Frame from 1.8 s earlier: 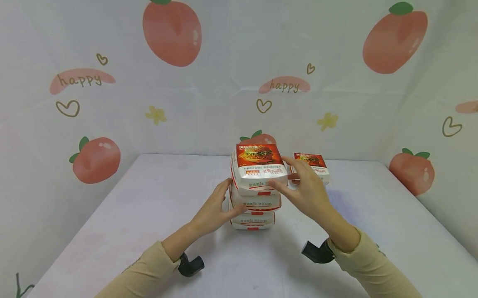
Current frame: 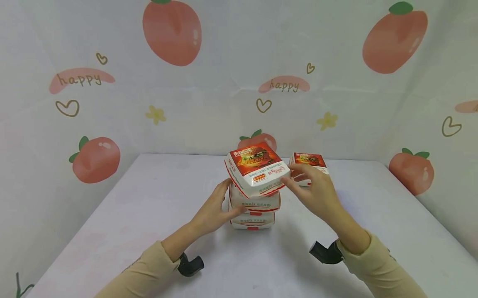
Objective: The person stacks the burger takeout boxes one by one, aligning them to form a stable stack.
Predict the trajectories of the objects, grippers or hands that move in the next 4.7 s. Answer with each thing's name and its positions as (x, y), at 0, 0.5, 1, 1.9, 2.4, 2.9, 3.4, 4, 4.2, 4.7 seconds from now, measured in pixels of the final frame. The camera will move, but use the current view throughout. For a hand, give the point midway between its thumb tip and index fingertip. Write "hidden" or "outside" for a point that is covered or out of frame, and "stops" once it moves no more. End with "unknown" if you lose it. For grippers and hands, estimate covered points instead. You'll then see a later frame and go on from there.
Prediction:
left hand: (239, 193) (238, 193) (238, 193) (231, 186) (230, 179) unknown
right hand: (284, 175) (282, 178) (282, 181) (294, 174) (304, 163) (315, 156) (324, 156) (324, 164) (323, 166) (319, 169)

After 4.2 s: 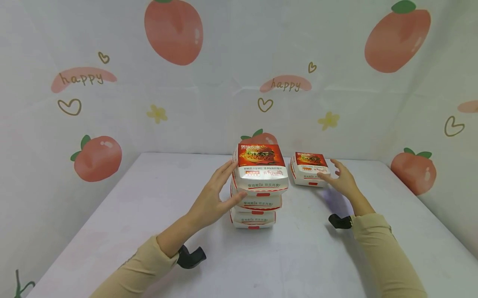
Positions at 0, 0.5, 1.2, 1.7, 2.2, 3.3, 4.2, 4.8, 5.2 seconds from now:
red and white burger box: (310, 169) (310, 169) (310, 169) (311, 169) (310, 168) (311, 163) (312, 156) (315, 152) (315, 148)
right hand: (325, 166) (321, 168) (319, 170) (319, 170) (319, 170) (323, 165) (324, 158) (327, 153) (328, 149)

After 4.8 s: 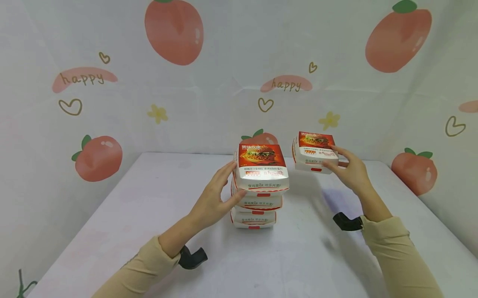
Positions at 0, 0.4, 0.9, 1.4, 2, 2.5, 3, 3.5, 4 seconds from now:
red and white burger box: (315, 152) (315, 148) (317, 141) (316, 133) (309, 127) (292, 129) (277, 136) (267, 141) (265, 141)
right hand: (327, 153) (328, 149) (332, 142) (332, 135) (325, 130) (310, 133) (294, 139) (286, 144) (282, 145)

